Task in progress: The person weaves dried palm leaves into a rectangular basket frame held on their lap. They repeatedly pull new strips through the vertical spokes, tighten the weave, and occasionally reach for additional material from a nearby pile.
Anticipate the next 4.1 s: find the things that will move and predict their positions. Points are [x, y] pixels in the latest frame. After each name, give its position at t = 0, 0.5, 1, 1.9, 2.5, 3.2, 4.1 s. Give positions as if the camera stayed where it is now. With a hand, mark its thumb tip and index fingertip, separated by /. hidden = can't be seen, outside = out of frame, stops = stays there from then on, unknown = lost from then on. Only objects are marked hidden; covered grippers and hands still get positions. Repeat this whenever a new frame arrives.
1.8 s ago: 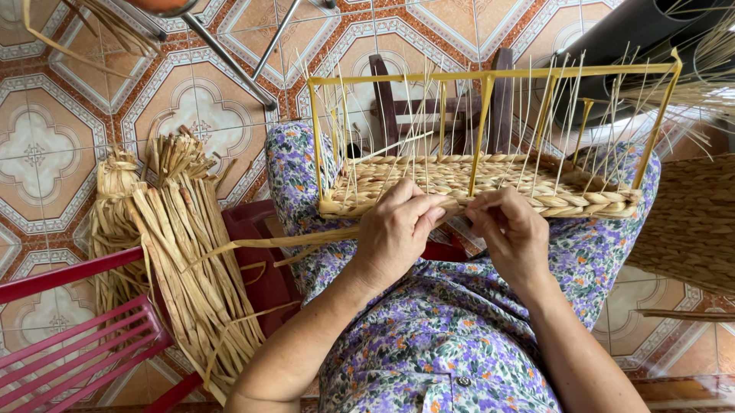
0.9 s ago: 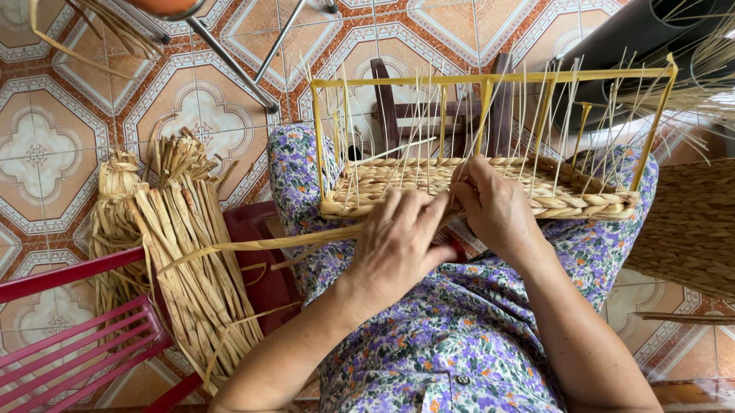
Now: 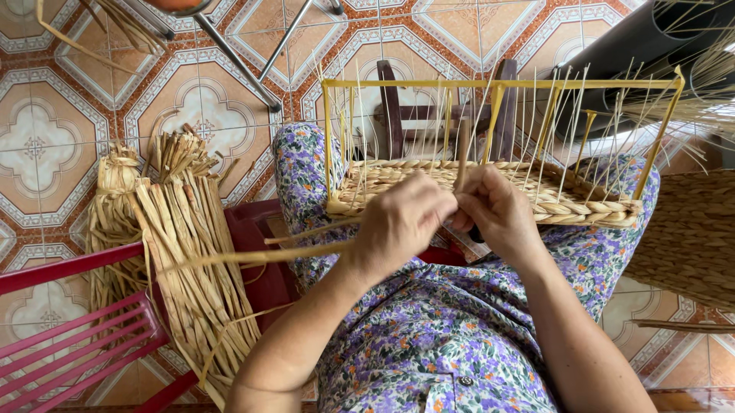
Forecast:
long wide dried leaf strip: [276, 255] [269, 290] [278, 296] [217, 188] [213, 210] [214, 207] [255, 232]
short dried leaf strip: [322, 231] [332, 221] [329, 223] [357, 210] [319, 221] [378, 281] [369, 271]
left hand: [460, 201]/[456, 198] [400, 227]/[398, 218] [405, 228]/[419, 202] [395, 212]/[396, 188] [400, 208]/[399, 197] [415, 202]/[425, 182] [381, 214]/[366, 208]
right hand: [456, 196]/[457, 194] [440, 208]/[444, 204] [441, 209]/[441, 203] [433, 203]/[434, 190] [434, 204]/[440, 195] [437, 206]/[437, 191] [429, 193]/[436, 188]

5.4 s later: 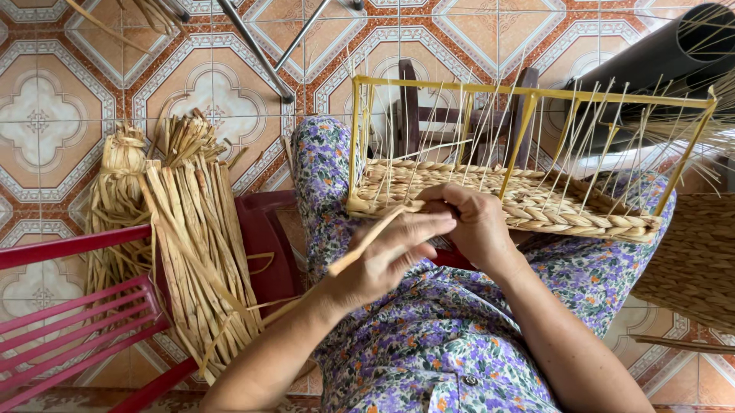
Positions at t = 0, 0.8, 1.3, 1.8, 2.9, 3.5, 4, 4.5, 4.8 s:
rectangular woven basket with yellow frame: [514, 164] [510, 162] [514, 164] [514, 162] [501, 161] [493, 163] [475, 166] stops
long wide dried leaf strip: [358, 250] [234, 226] [426, 92] [262, 236] [267, 208] [261, 247] [323, 251] [309, 246] [309, 246]
short dried leaf strip: [287, 307] [364, 248] [404, 216] [378, 231] [359, 167] [316, 179] [328, 214] [318, 209] [318, 209]
left hand: [431, 248]/[436, 225] [384, 210]/[391, 198] [410, 185]/[413, 178] [367, 209]/[358, 203] [389, 205]/[379, 199] [367, 214]/[362, 188] [282, 208]/[287, 199] [189, 235]/[176, 242] [179, 233]/[174, 240]
right hand: [434, 207]/[425, 196] [416, 222]/[414, 198] [433, 197]/[432, 189] [415, 191]/[415, 189] [399, 198]/[402, 189] [393, 197]/[392, 193] [404, 205]/[401, 179] [490, 214]/[480, 212] [486, 216]/[476, 206]

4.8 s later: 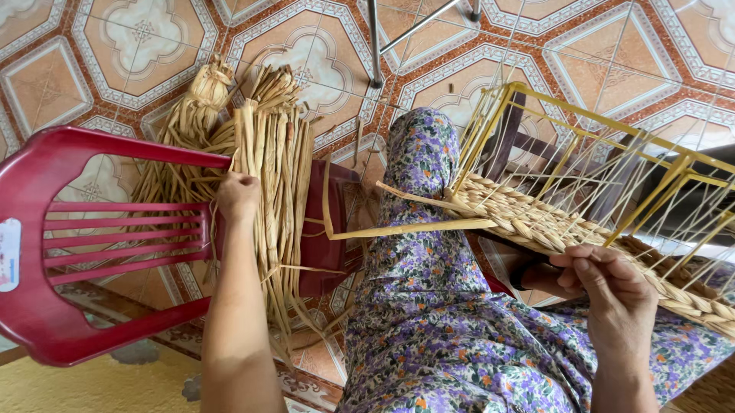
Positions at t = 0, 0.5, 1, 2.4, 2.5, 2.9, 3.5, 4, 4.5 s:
rectangular woven basket with yellow frame: [599, 211] [631, 215] [637, 213] [633, 212] [633, 209] [632, 217] [634, 212] stops
long wide dried leaf strip: [396, 229] [396, 229] [354, 234] [338, 201] [337, 186] [410, 119] [384, 135] [364, 208] [434, 94]
short dried leaf strip: [419, 198] [419, 198] [404, 195] [396, 181] hidden hidden hidden hidden hidden
long narrow dried leaf strip: [240, 176] [335, 221] [334, 218] [347, 178] [319, 170] [341, 208] [447, 237] [340, 237] [358, 180]
left hand: [254, 175]/[247, 179] [406, 237]/[408, 228] [476, 237]/[485, 220] [452, 217]/[470, 210] [446, 209]/[457, 207] [480, 204]/[475, 204] [466, 201]/[464, 176] [445, 228]/[458, 201] [470, 192]/[460, 184]
right hand: [583, 263]/[576, 251] [536, 294]/[548, 258] [510, 237]/[515, 215] [530, 201]/[531, 211] [493, 224]/[501, 210] [491, 211]/[499, 206] [474, 210]/[470, 205] [498, 196]/[504, 191] [470, 197]/[484, 195]

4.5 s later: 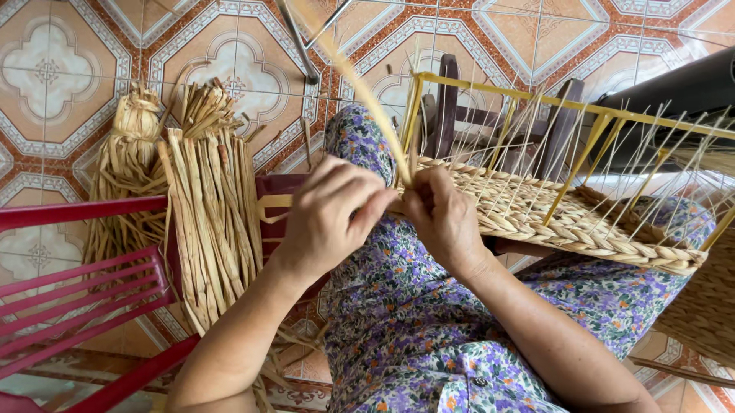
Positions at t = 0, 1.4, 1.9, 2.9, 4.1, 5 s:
rectangular woven basket with yellow frame: [555, 178] [563, 180] [557, 183] [644, 188] [691, 271] [648, 249]
long wide dried leaf strip: [356, 86] [355, 243] [310, 265] [557, 263] [596, 259] [475, 284]
short dried leaf strip: hidden [366, 183] [382, 189] hidden hidden hidden
long narrow dried leaf strip: [276, 202] [278, 180] [270, 203] [539, 332] outside [573, 408]
left hand: [396, 188]/[384, 183] [318, 178]/[338, 207] [386, 202]/[380, 192] [427, 205]/[436, 150] outside [628, 312]/[629, 290]
right hand: [408, 188]/[421, 183] [415, 194]/[413, 162] [413, 195]/[408, 166] outside [703, 333]/[723, 322] [698, 332]/[708, 327]

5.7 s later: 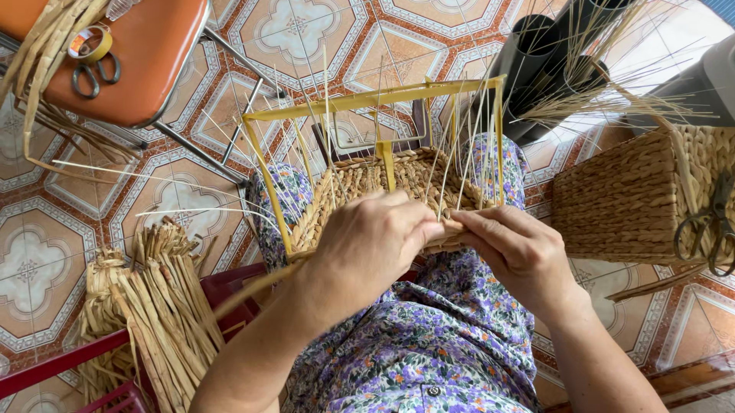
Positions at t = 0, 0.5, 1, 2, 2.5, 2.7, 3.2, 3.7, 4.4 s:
long wide dried leaf strip: [264, 282] [397, 211] [276, 357] [292, 203] [479, 145] [273, 255] [310, 257] [325, 217] [261, 248]
long narrow dried leaf strip: [341, 298] [283, 281] [300, 312] [265, 327] [382, 306] [388, 342] [324, 305] [266, 271] [261, 342]
left hand: [448, 225]/[432, 214] [479, 186]/[475, 175] [445, 255]/[422, 201] [460, 246]/[432, 228] [461, 221]/[450, 224] [464, 262]/[457, 243] [419, 253]/[421, 231] [430, 253]/[400, 238] [393, 238]/[382, 210]
right hand: [463, 235]/[459, 210] [489, 213]/[492, 194] [470, 227]/[462, 220] [452, 227]/[454, 212] [471, 213]/[467, 204] [455, 221]/[448, 210] [462, 215]/[467, 203] [433, 224]/[435, 213] [431, 231]/[423, 222]

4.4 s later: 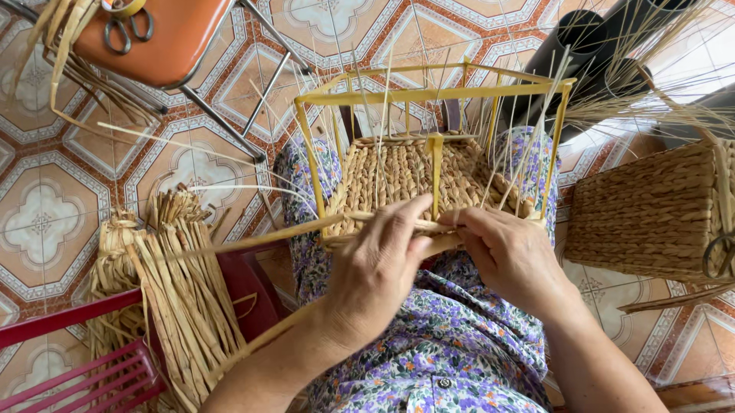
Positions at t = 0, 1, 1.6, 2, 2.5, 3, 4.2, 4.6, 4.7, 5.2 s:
rectangular woven basket with yellow frame: [432, 164] [431, 164] [432, 163] [434, 164] [435, 161] [436, 159] [435, 153] [430, 154] [426, 156] [441, 136]
long wide dried leaf strip: [287, 233] [283, 246] [367, 75] [524, 101] [298, 244] [283, 266] [342, 297] [249, 209] [282, 240] [362, 241]
long narrow dried leaf strip: [281, 328] [308, 268] [436, 245] [381, 319] [379, 317] [437, 251] hidden [260, 338] [375, 259] [368, 267]
left hand: [426, 236]/[418, 207] [431, 226]/[426, 230] [443, 256]/[429, 224] [439, 191]/[425, 157] [299, 251]/[294, 251] [414, 283]/[407, 238] [429, 236]/[430, 221] [369, 235]/[352, 216] [349, 244]/[343, 235] [225, 276]/[220, 279]
right hand: [461, 232]/[454, 222] [446, 231]/[444, 221] [457, 204]/[468, 192] [444, 218]/[447, 204] [463, 213]/[459, 183] [456, 221]/[441, 201] [446, 209]/[444, 201] [431, 210]/[431, 204] [432, 204]/[437, 202] [547, 197]/[540, 189]

